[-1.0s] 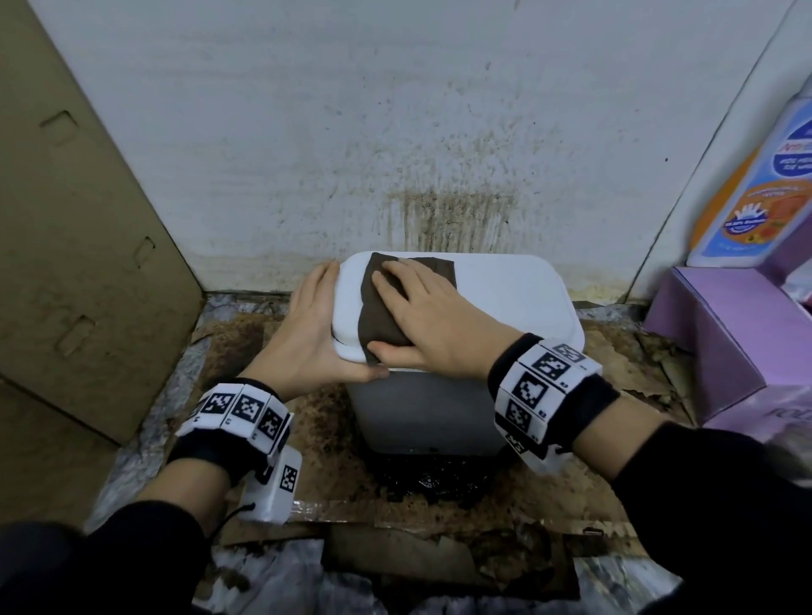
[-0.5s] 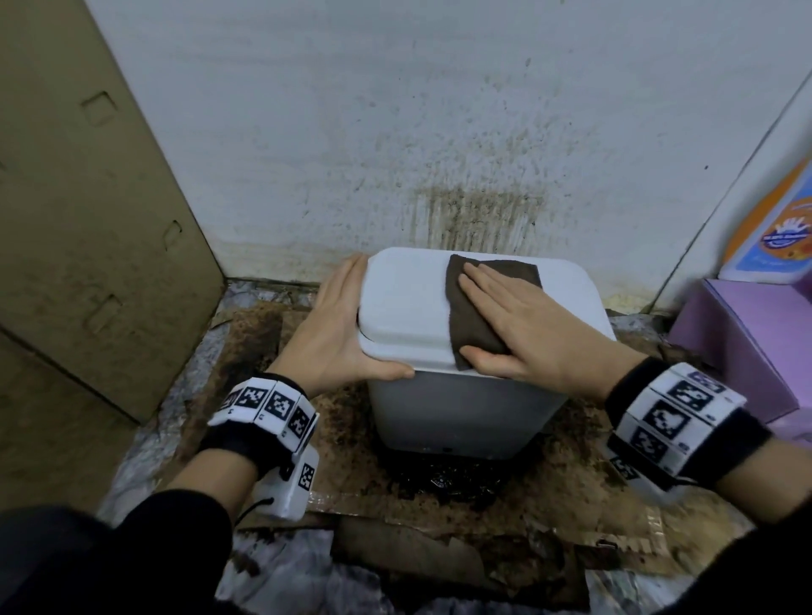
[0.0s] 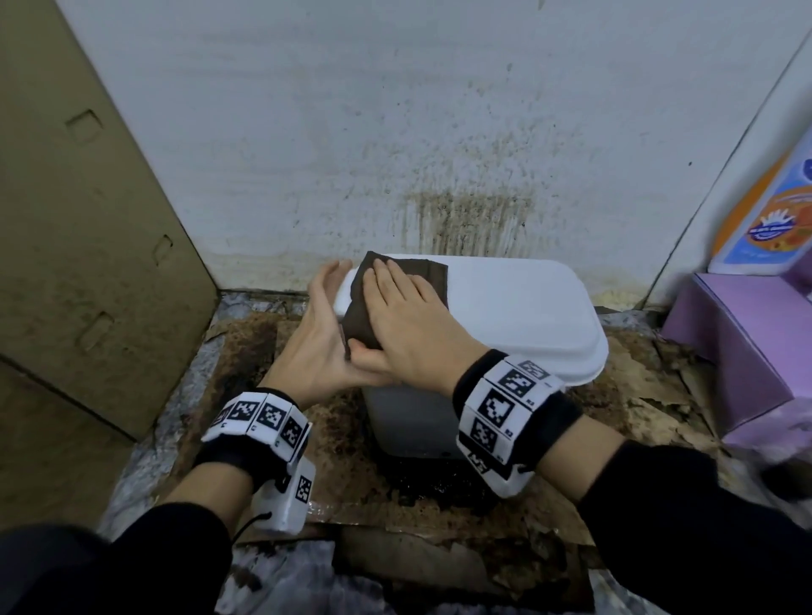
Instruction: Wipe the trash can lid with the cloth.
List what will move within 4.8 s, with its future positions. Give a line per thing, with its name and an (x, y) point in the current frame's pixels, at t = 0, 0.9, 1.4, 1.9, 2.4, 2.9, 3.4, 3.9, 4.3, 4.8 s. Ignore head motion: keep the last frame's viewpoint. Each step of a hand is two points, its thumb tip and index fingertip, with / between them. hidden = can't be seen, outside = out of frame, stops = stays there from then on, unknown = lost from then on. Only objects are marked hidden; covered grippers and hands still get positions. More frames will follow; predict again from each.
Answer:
brown cloth: (391, 294) (490, 310) (530, 317) (539, 299) (549, 292) (571, 315) (552, 338) (556, 316) (554, 319) (530, 359)
left hand: (400, 369)/(339, 259) (402, 373)/(347, 262) (404, 336)/(338, 261) (390, 296)/(339, 268) (394, 300)/(343, 268) (397, 278)/(363, 239) (384, 267)/(344, 247) (464, 330)/(386, 304) (459, 338)/(388, 301) (440, 295)/(428, 254)
right hand: (353, 337)/(371, 269) (477, 358)/(466, 286) (524, 309)/(519, 267) (528, 285)/(538, 248) (535, 271)/(545, 238) (563, 289)/(584, 258) (552, 311)/(581, 280) (531, 289)/(525, 264) (531, 292)/(527, 263) (537, 326)/(575, 294)

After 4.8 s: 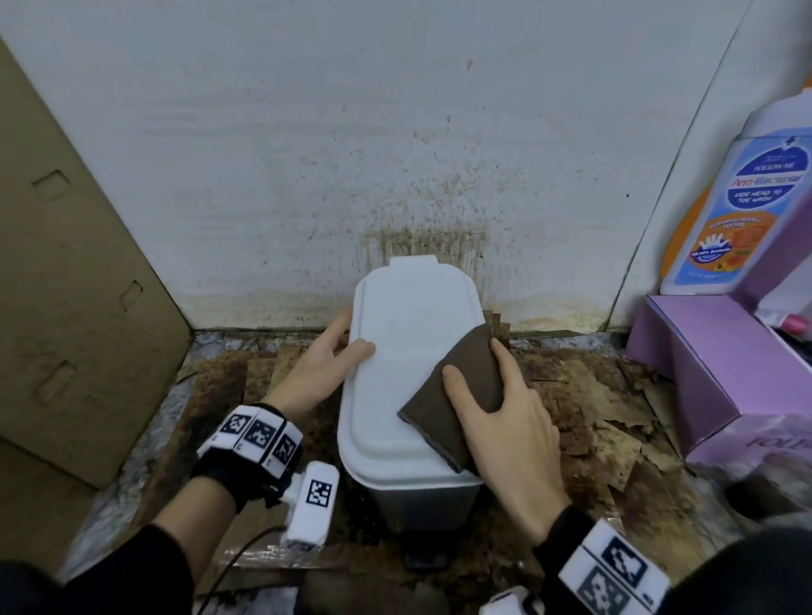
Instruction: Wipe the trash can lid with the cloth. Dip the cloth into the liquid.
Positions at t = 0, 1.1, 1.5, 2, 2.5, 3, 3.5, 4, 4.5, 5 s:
brown cloth: (454, 396) (431, 354) (420, 389) (430, 403) (434, 401) (494, 363) outside outside outside outside
small trash can with white lid: (416, 393) (412, 406) (423, 411) (423, 411) (423, 411) (423, 411) (423, 411) hidden hidden hidden
left hand: (376, 336)/(367, 296) (387, 402)/(362, 336) (393, 381)/(377, 365) (389, 372)/(374, 365) (394, 352)/(386, 349) (441, 303)/(433, 319) outside/(794, 247) outside outside outside
right hand: (454, 365)/(498, 330) (419, 335)/(440, 295) (453, 355)/(473, 339) (474, 359)/(475, 394) (481, 360)/(479, 399) (554, 320)/(575, 354) outside outside outside outside

